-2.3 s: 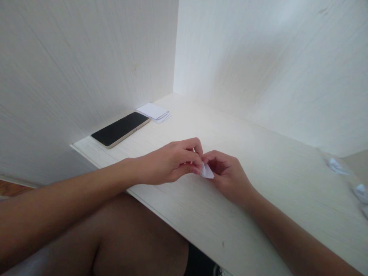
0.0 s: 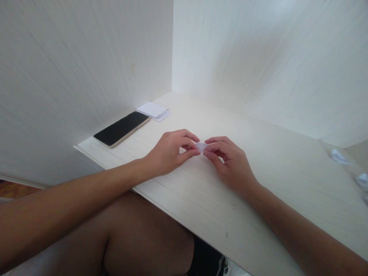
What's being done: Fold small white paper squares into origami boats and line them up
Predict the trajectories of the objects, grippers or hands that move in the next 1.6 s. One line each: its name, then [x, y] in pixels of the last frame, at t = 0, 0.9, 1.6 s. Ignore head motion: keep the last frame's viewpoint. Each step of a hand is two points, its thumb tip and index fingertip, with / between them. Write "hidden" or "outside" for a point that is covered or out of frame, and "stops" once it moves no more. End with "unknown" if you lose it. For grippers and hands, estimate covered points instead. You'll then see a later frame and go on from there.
small white origami boat: [201, 146] [203, 146] outside
left hand: [200, 151]/[197, 154] [205, 158]/[201, 139] [204, 169]/[199, 171]
right hand: [207, 151]/[204, 153] [211, 152]/[209, 153] outside

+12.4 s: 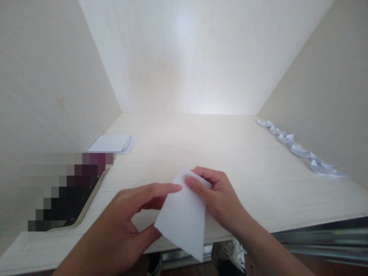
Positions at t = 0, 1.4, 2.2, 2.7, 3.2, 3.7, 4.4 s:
white paper square: [185, 213] [175, 196] stops
right hand: [185, 177]/[184, 186] [180, 188]/[184, 188] [186, 190]/[197, 193] [188, 185]/[190, 193] [188, 185]/[190, 183] [188, 185]/[191, 186] [188, 185]/[188, 184]

